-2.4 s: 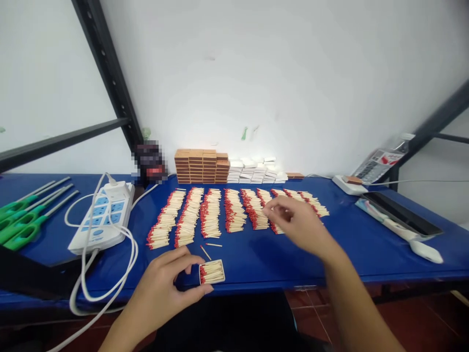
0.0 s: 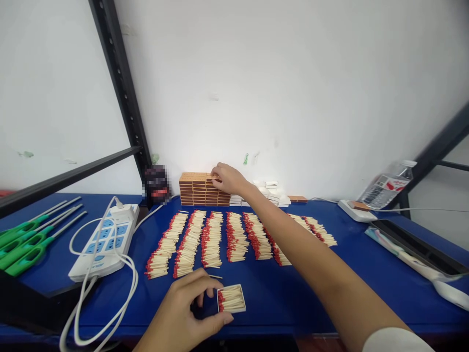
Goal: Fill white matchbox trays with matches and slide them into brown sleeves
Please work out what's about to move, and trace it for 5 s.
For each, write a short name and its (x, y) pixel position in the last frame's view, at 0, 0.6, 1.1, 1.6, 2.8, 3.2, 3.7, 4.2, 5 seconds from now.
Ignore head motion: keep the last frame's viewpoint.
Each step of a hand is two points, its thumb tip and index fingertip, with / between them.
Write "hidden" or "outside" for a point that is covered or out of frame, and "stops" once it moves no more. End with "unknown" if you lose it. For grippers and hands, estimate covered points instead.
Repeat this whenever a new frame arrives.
white matchbox tray: (231, 299) (230, 294) (229, 292) (227, 287) (230, 295) (232, 304) (258, 277) hidden hidden
brown matchbox sleeve: (212, 176) (212, 175) (216, 171) (267, 289) (256, 294) (247, 305) (272, 275) (309, 205) (304, 203)
left hand: (229, 313)/(225, 292) (227, 307)/(224, 287) (225, 305)/(224, 286) (224, 295)/(220, 283) (227, 310)/(224, 288) (233, 329)/(225, 296) outside/(224, 290) (233, 321)/(225, 300) (228, 318)/(223, 304)
right hand: (214, 180)/(213, 178) (212, 182)/(212, 182) (217, 174)/(215, 174) (270, 297)/(262, 285) (257, 309)/(254, 280) (246, 322)/(246, 289) (276, 282)/(275, 254) (306, 203)/(309, 199) (298, 206)/(300, 201)

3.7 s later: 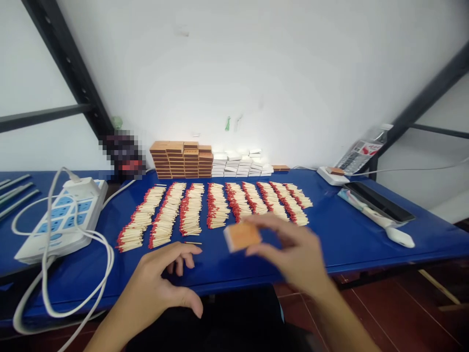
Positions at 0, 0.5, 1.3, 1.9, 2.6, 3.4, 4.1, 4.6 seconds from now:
brown matchbox sleeve: (244, 235) (288, 172) (285, 171) (282, 172) (298, 170) (294, 168) (292, 168) (290, 168)
white matchbox tray: hidden hidden hidden hidden hidden hidden (269, 163) (220, 245)
left hand: (208, 307)/(199, 256) (208, 281)/(201, 264) (203, 280)/(199, 268) (201, 276)/(198, 267) (203, 273)/(200, 267) (202, 271)/(201, 266) (202, 273)/(200, 267) (202, 278)/(200, 243)
right hand: (249, 241)/(250, 215) (286, 171)/(289, 167) (278, 175)/(281, 171) (270, 175)/(279, 173) (292, 171)/(301, 174) (292, 168)/(293, 167) (273, 163)/(270, 164) (233, 251)/(237, 249)

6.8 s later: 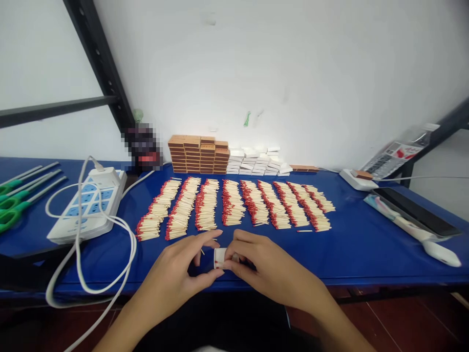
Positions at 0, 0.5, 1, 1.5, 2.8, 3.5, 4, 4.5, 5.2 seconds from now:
white matchbox tray: (221, 258) (227, 257) (227, 257) (228, 257) (229, 260) (214, 284) (204, 283) (205, 272) (202, 258)
pinch of red-tipped matches: hidden hidden (264, 224) (243, 241) (229, 267) (214, 292) (204, 290) (205, 278) hidden
pair of red-tipped matches: hidden hidden hidden hidden (207, 239) (207, 239) (209, 240) (208, 241) (203, 259)
left hand: (215, 266)/(222, 230) (218, 272)/(222, 239) (219, 268)/(222, 251) (219, 267)/(222, 251) (220, 271)/(225, 249) (200, 293)/(209, 279) (188, 289)/(199, 273) (192, 279)/(199, 260) (196, 267)/(196, 227)
right hand: (227, 262)/(229, 267) (260, 227)/(259, 228) (268, 222)/(270, 227) (250, 239)/(251, 245) (243, 239)/(241, 241) (204, 244)/(210, 239) (214, 243)/(217, 242) (212, 241)/(216, 244) (211, 259)/(208, 261)

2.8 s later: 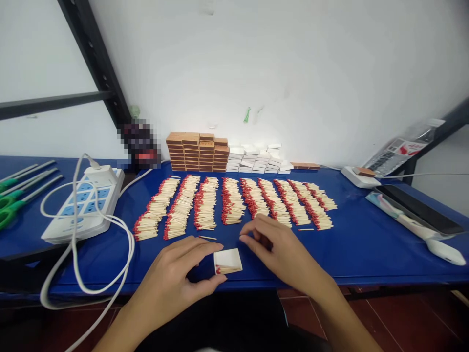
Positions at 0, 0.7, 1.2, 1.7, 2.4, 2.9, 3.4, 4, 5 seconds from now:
white matchbox tray: (228, 261) (213, 285) (202, 285) (203, 273) (201, 258) (206, 263) (207, 264) (206, 262) (202, 265)
pinch of red-tipped matches: (228, 268) (212, 294) (202, 292) (204, 279) hidden hidden hidden hidden hidden
pair of red-tipped matches: (207, 238) (207, 238) (207, 240) (207, 241) (201, 259) (206, 266) hidden hidden hidden
pinch of red-tipped matches: hidden hidden hidden hidden hidden (232, 228) (236, 231) (231, 232) (203, 265)
left hand: (219, 272)/(224, 249) (198, 295)/(207, 281) (186, 291)/(197, 274) (190, 281)/(197, 261) (194, 269)/(194, 227) (197, 274)/(200, 246) (197, 274)/(200, 250) (196, 273)/(200, 249) (200, 272)/(203, 243)
right hand: (242, 238)/(240, 241) (202, 244)/(209, 239) (213, 243)/(216, 242) (211, 241)/(215, 244) (209, 260)/(207, 262) (241, 227)/(240, 229) (243, 231)/(245, 238) (238, 231)/(241, 238) (204, 265)/(207, 271)

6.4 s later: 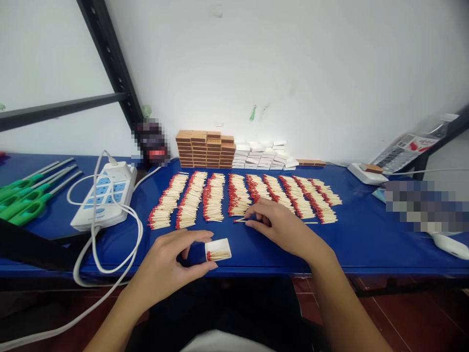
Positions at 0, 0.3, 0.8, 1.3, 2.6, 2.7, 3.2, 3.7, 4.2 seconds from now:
pinch of red-tipped matches: (241, 221) (241, 224) (215, 249) hidden hidden hidden hidden hidden hidden
pinch of red-tipped matches: hidden hidden hidden hidden (239, 221) (238, 221) (233, 226) (218, 248) hidden
left hand: (210, 258)/(212, 237) (210, 259)/(211, 237) (208, 257)/(210, 226) (209, 259)/(212, 231) (209, 259)/(211, 232) (209, 259)/(211, 231) (209, 258)/(211, 229) stops
right hand: (249, 221)/(248, 223) (248, 221)/(251, 227) (223, 247)/(225, 250) (244, 220)/(241, 221) (249, 218)/(251, 225) (247, 219)/(249, 225) (241, 223)/(243, 230) (235, 227)/(232, 227) (244, 218)/(243, 223)

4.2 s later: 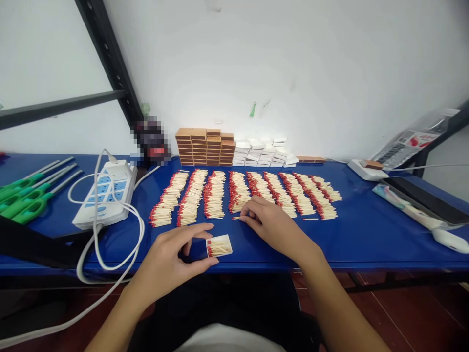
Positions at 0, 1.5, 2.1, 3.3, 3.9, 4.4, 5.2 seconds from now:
pinch of red-tipped matches: (238, 217) (215, 245) hidden hidden hidden hidden hidden
pinch of red-tipped matches: hidden hidden (240, 210) (217, 244) hidden hidden hidden
red-tipped match: hidden hidden hidden (239, 216) (239, 216) (238, 217) (218, 245)
right hand: (244, 215)/(244, 220) (217, 247)/(219, 251) (244, 213)/(239, 213) (225, 247)/(226, 253) (246, 214)/(241, 214) (245, 213)/(245, 218) (234, 224)/(233, 227)

